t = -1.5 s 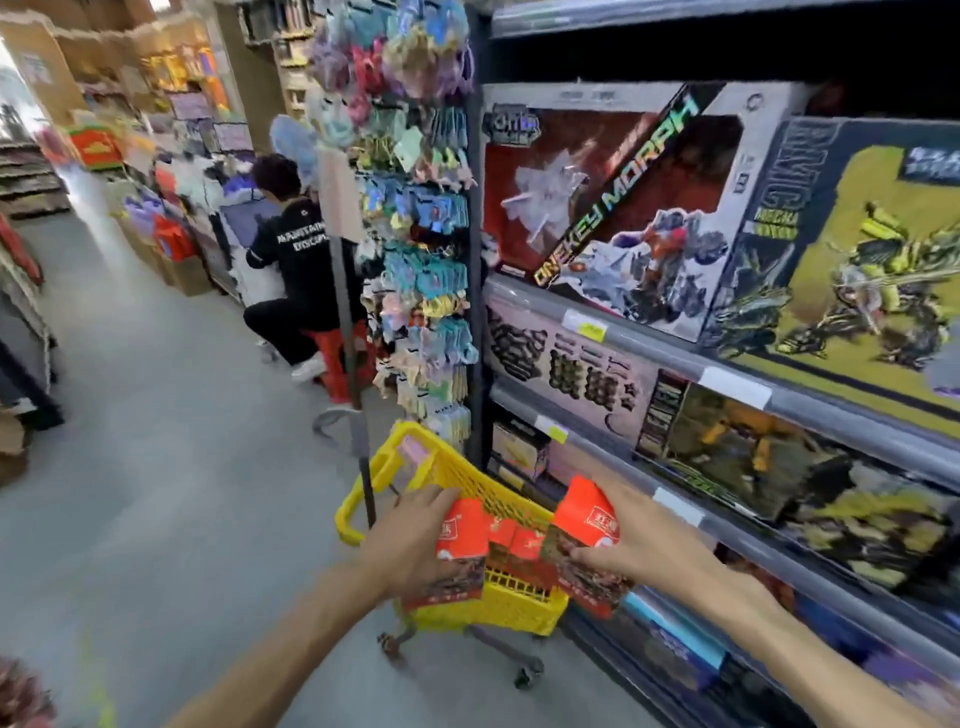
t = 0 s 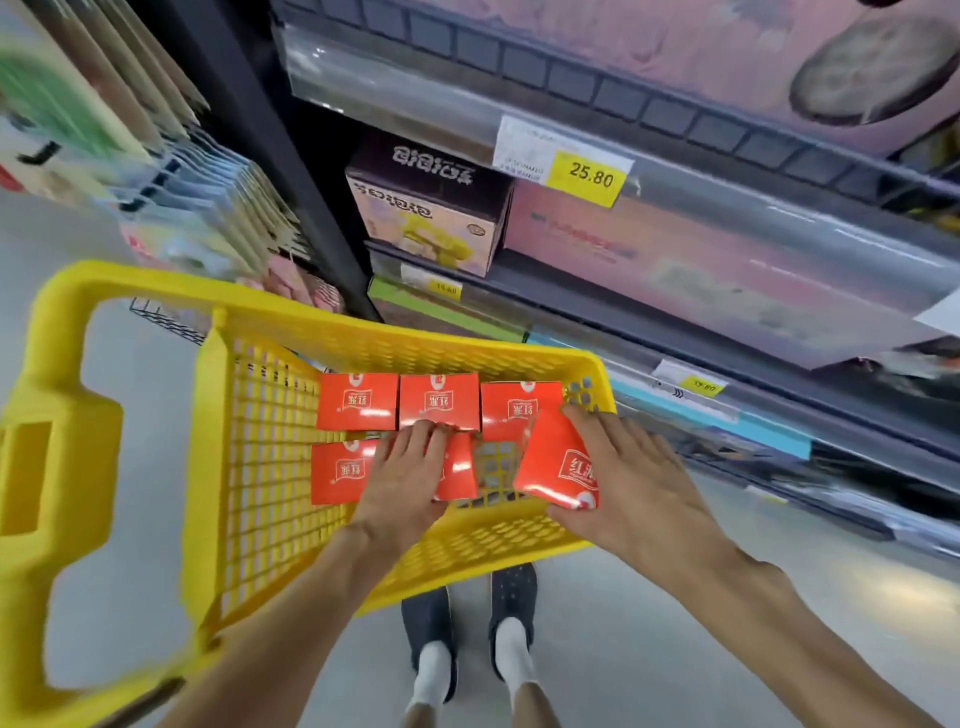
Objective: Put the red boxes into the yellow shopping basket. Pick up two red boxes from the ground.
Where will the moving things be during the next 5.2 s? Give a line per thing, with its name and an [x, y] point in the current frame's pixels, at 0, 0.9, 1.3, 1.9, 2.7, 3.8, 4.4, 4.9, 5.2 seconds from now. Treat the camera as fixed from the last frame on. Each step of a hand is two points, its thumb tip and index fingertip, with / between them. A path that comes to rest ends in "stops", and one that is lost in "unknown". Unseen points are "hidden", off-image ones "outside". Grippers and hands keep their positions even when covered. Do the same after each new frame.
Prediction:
red box: [449, 465] [441, 473] [445, 475] [456, 484] hidden hidden hidden hidden hidden
red box: [558, 462] [505, 464] [505, 469] [527, 480] hidden hidden hidden hidden hidden
left hand: [449, 512]/[446, 433] [441, 506]/[422, 427] [439, 511]/[422, 443] [491, 504]/[463, 424] unknown
right hand: [541, 506]/[568, 399] [514, 514]/[499, 432] [516, 513]/[501, 435] [548, 514]/[555, 427] unknown

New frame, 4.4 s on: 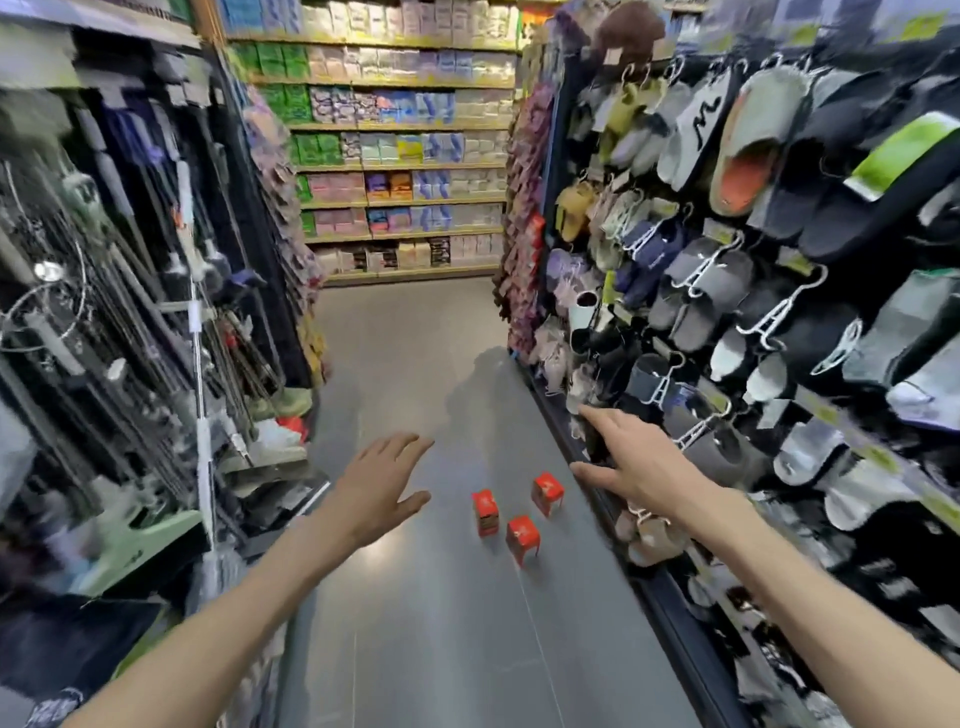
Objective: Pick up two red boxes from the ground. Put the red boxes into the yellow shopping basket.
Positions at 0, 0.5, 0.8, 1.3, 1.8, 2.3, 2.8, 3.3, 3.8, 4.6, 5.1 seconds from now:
red box: [485, 512] [485, 512] [485, 512] [485, 512] [485, 512] [477, 506] [467, 505] [497, 464] [568, 388] [855, 629] hidden
red box: [522, 539] [522, 539] [522, 539] [522, 539] [522, 539] [522, 539] [520, 536] [540, 489] [599, 418] outside hidden
left hand: [429, 495]/[429, 442] [446, 359]/[456, 328] [474, 361]/[489, 339] [483, 411]/[502, 394] [476, 492]/[502, 476] [467, 497]/[486, 492] [457, 505]/[478, 492] [486, 458]/[509, 452] [545, 372]/[582, 377] [806, 569]/outside unknown
right hand: [574, 465]/[581, 401] [525, 346]/[540, 315] [538, 349]/[557, 328] [536, 406]/[555, 399] [515, 482]/[535, 476] [506, 511]/[529, 506] [513, 541]/[531, 526] [525, 489]/[553, 482] [572, 401]/[620, 414] [762, 646]/outside unknown

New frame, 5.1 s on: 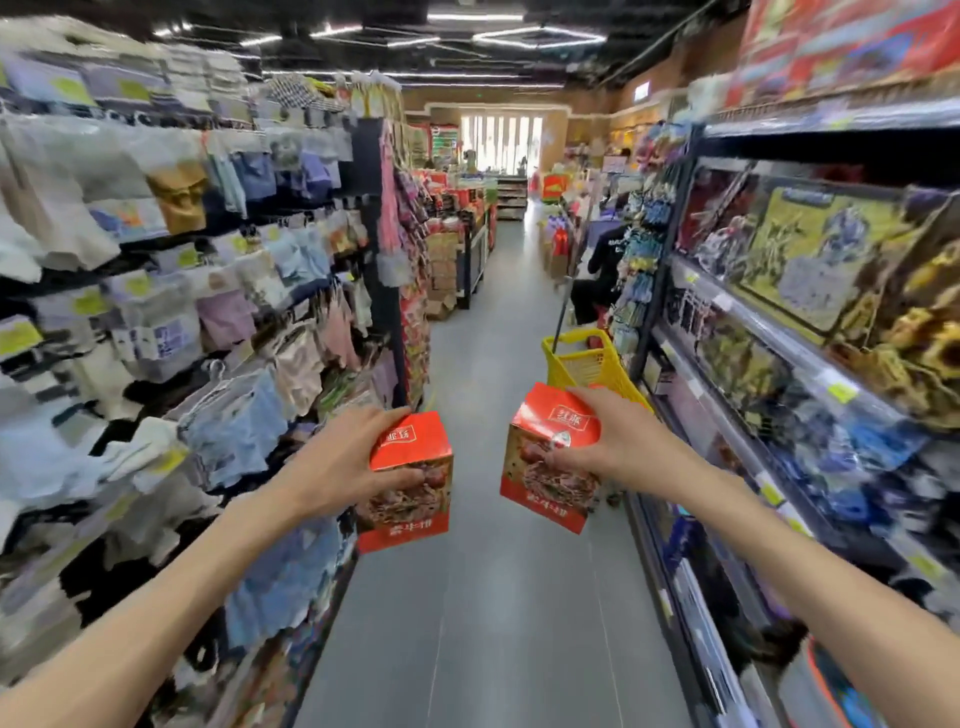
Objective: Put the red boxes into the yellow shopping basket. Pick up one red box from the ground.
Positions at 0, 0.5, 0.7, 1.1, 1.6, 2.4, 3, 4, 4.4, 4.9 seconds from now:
red box: [403, 480] [489, 337] [513, 313] [537, 286] [571, 274] [613, 343] [608, 362] [607, 352] [604, 320] hidden
red box: [552, 458] [583, 334] [594, 307] [602, 283] [611, 266] [638, 327] [623, 350] [617, 352] [613, 326] hidden
left hand: [426, 470]/[409, 406] [502, 326]/[501, 300] [524, 305]/[526, 282] [546, 282]/[549, 266] [576, 280]/[588, 267] [613, 354]/[618, 350] [598, 368]/[614, 362] [600, 366]/[615, 354] [625, 338]/[641, 333] [653, 327]/[680, 325]
right hand: [542, 456]/[558, 403] [578, 330]/[594, 309] [591, 308]/[601, 289] [596, 280]/[614, 269] [609, 270]/[630, 263] [630, 340]/[653, 340] [613, 363]/[634, 363] [608, 366]/[629, 362] [630, 336]/[654, 334] [638, 327]/[670, 330]

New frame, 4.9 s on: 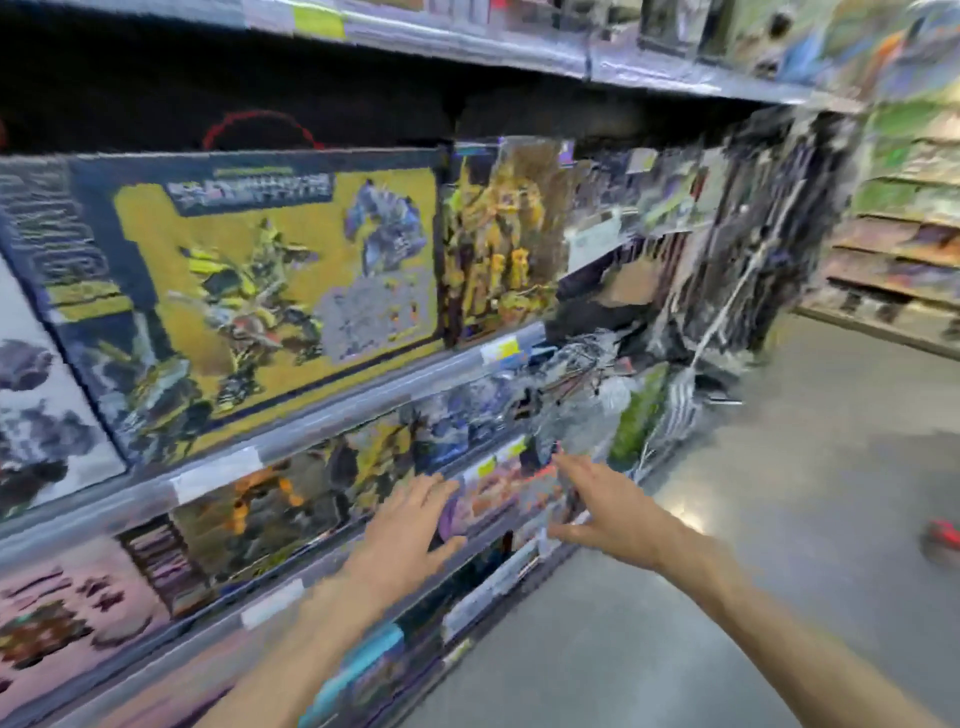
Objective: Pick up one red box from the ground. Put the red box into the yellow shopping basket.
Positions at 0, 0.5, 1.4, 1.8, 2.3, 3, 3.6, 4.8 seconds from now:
red box: [943, 537] [943, 537] [943, 537] [943, 537] [943, 537] [943, 537] [943, 537] outside
left hand: [467, 535]/[456, 480] [746, 411]/[736, 371] [848, 305]/[853, 283] [879, 280]/[885, 261] [931, 269]/[942, 256] outside [949, 498]/outside outside
right hand: [545, 527]/[553, 456] [830, 418]/[850, 374] [927, 318]/outside [950, 283]/outside outside outside outside outside

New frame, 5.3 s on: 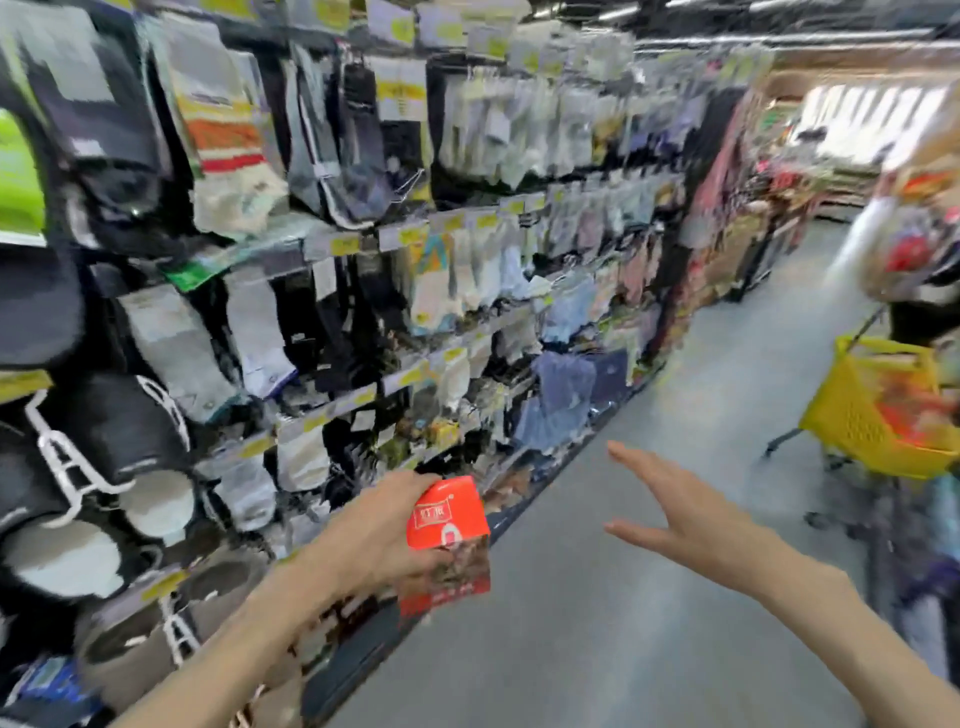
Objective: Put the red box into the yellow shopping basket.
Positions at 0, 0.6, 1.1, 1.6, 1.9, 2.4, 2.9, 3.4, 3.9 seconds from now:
red box: [446, 543] [678, 352] [768, 284] [828, 262] [855, 266] [925, 292] outside [954, 414] [943, 424]
left hand: [459, 558]/[447, 488] [698, 346]/[697, 304] [783, 274]/[793, 246] [842, 251]/[852, 232] [867, 257]/[880, 243] [930, 283]/[957, 276] outside [950, 404]/outside [931, 414]/outside
right hand: [607, 524]/[607, 440] [795, 351]/[817, 298] [869, 285]/[904, 250] [913, 252]/[939, 230] [930, 247]/outside outside outside outside outside

